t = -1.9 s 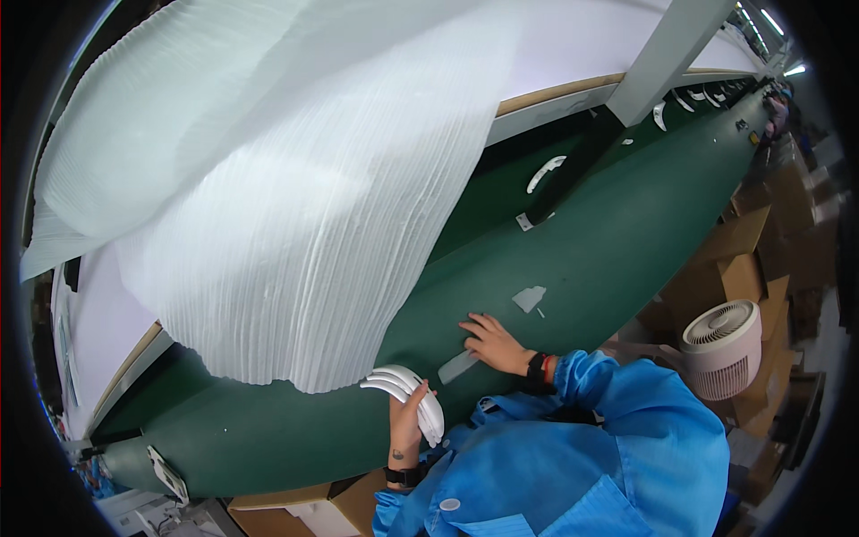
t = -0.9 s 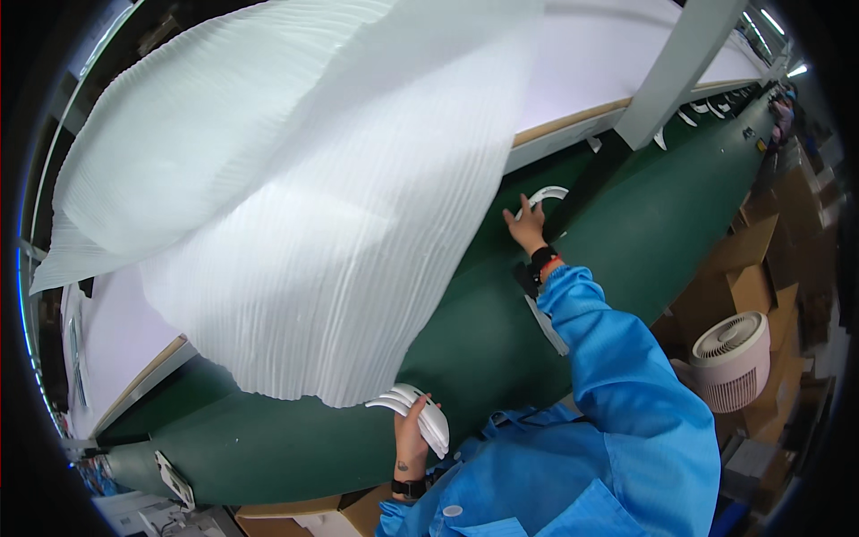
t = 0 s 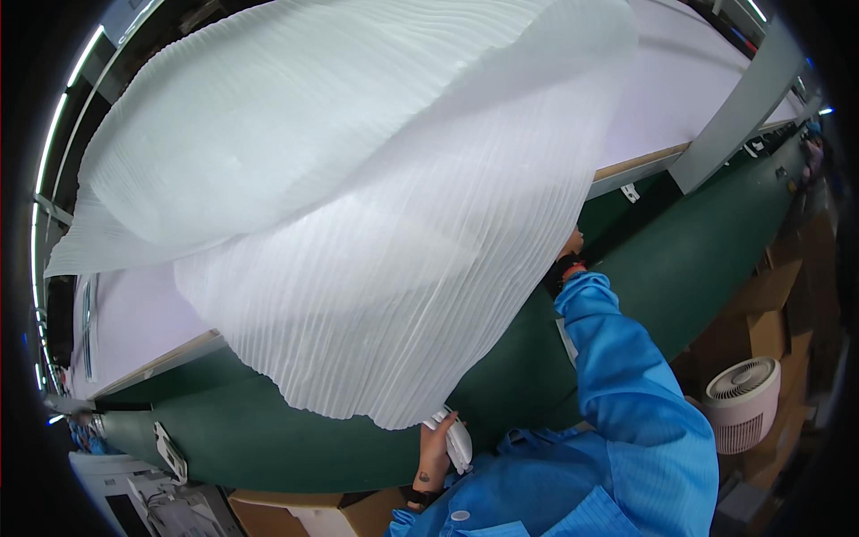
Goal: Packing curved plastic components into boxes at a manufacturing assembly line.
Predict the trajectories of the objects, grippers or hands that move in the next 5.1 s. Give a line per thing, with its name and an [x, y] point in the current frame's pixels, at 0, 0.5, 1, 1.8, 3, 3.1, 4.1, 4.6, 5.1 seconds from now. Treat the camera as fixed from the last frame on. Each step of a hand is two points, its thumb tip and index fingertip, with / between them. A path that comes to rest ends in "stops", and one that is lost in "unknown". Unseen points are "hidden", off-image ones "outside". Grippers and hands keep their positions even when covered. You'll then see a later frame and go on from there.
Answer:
stack of white curved plastic parts: [454, 435] [450, 432] [449, 410] [448, 406] [470, 410] [470, 410] [467, 412] [456, 415] [436, 412]
left hand: [454, 415]/[446, 410] [450, 409]/[444, 400] [446, 385]/[437, 372] [470, 406]/[449, 384] [489, 417]/[475, 388] [489, 417]/[474, 387] [490, 417]/[477, 387] [477, 426]/[467, 407] [455, 421]/[445, 404]
right hand: [553, 227]/[565, 218] [517, 272]/[516, 263] [469, 413]/[457, 365] [463, 404]/[454, 379] [452, 377]/[447, 365] [453, 374]/[447, 364] [449, 363]/[443, 371] [510, 260]/[527, 235] [515, 252]/[515, 241]

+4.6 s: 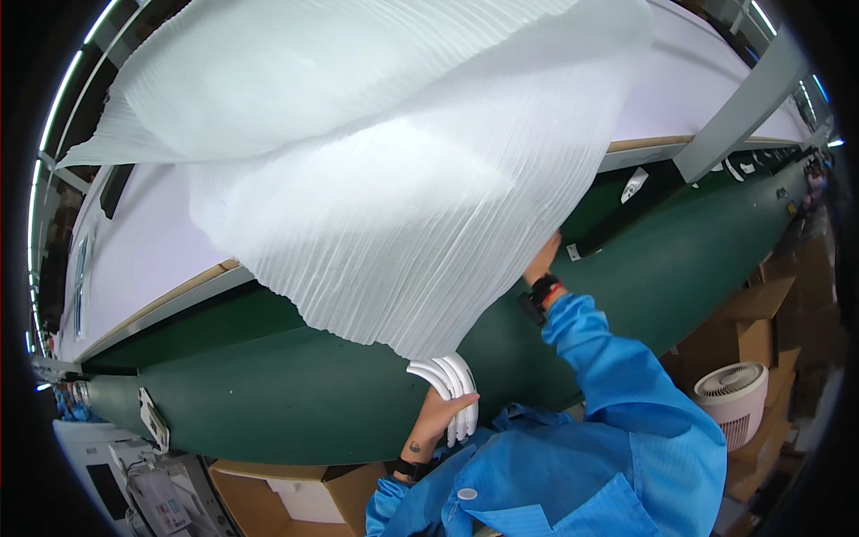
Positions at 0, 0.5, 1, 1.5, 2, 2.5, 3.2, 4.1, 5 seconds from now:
stack of white curved plastic parts: [454, 385] [435, 380] [443, 367] [424, 402] [361, 449] [291, 486] [308, 469] [304, 471] [297, 481]
white curved plastic part: hidden hidden [474, 384] [414, 435] hidden hidden hidden hidden hidden
left hand: [474, 398]/[465, 378] [453, 390]/[444, 373] [475, 388]/[463, 342] [445, 424]/[432, 388] [383, 464]/[348, 446] [308, 495]/[286, 488] [322, 465]/[301, 459] [319, 457]/[296, 460] [275, 478]/[256, 486]
right hand: [517, 240]/[537, 217] [525, 231]/[525, 220] [457, 297]/[454, 322] [414, 342]/[404, 358] [333, 430]/[337, 437] [275, 476]/[283, 477] [334, 416]/[317, 406] [337, 416]/[320, 406] [337, 423]/[319, 414]

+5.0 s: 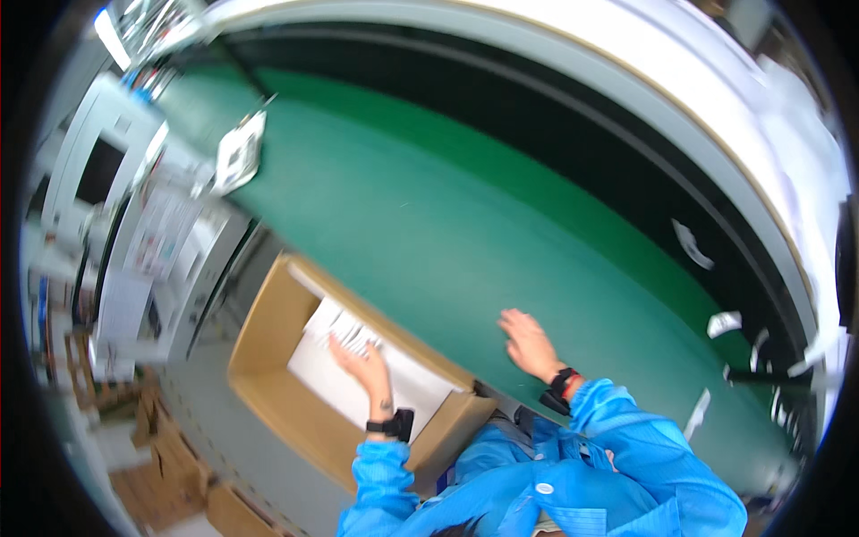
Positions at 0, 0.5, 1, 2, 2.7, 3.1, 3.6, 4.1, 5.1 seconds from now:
stack of white curved plastic parts: hidden hidden hidden [613, 370] [622, 357] [611, 359] [596, 359] [613, 364] [624, 359]
white curved plastic part: hidden hidden hidden hidden [794, 389] [794, 389] [794, 389] [794, 389] [758, 332]
left hand: [369, 340]/[332, 331] [576, 302]/[574, 274] [667, 282]/[683, 270] [619, 347]/[625, 333] [623, 379]/[619, 354] [621, 359]/[620, 357] [608, 362]/[601, 349] [632, 332]/[624, 322] [640, 344]/[631, 345]
right hand: [513, 342]/[504, 321] [637, 320]/[642, 307] [667, 332]/[675, 331] [661, 352]/[652, 340] [640, 360]/[622, 347] [633, 361]/[610, 348] [705, 316]/[715, 319] [657, 327]/[664, 318] [722, 309]/[721, 315]

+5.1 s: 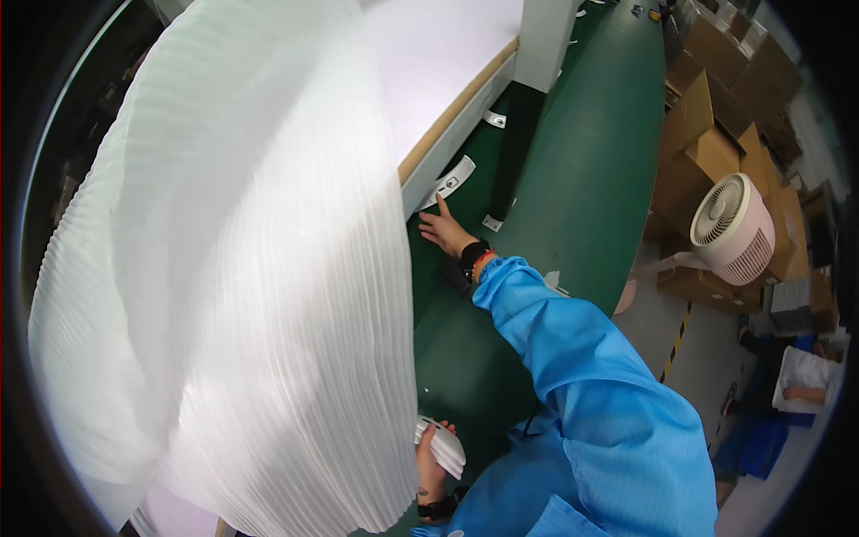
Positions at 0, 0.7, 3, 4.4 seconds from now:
stack of white curved plastic parts: [443, 444] [451, 424] [403, 451] outside
white curved plastic part: [450, 183] [456, 365] hidden hidden
left hand: [430, 425]/[433, 420] [428, 399]/[418, 391] [415, 446]/[391, 442] outside
right hand: [421, 217]/[434, 198] [470, 366]/[454, 348] [388, 431]/[383, 432] [418, 532]/[395, 525]

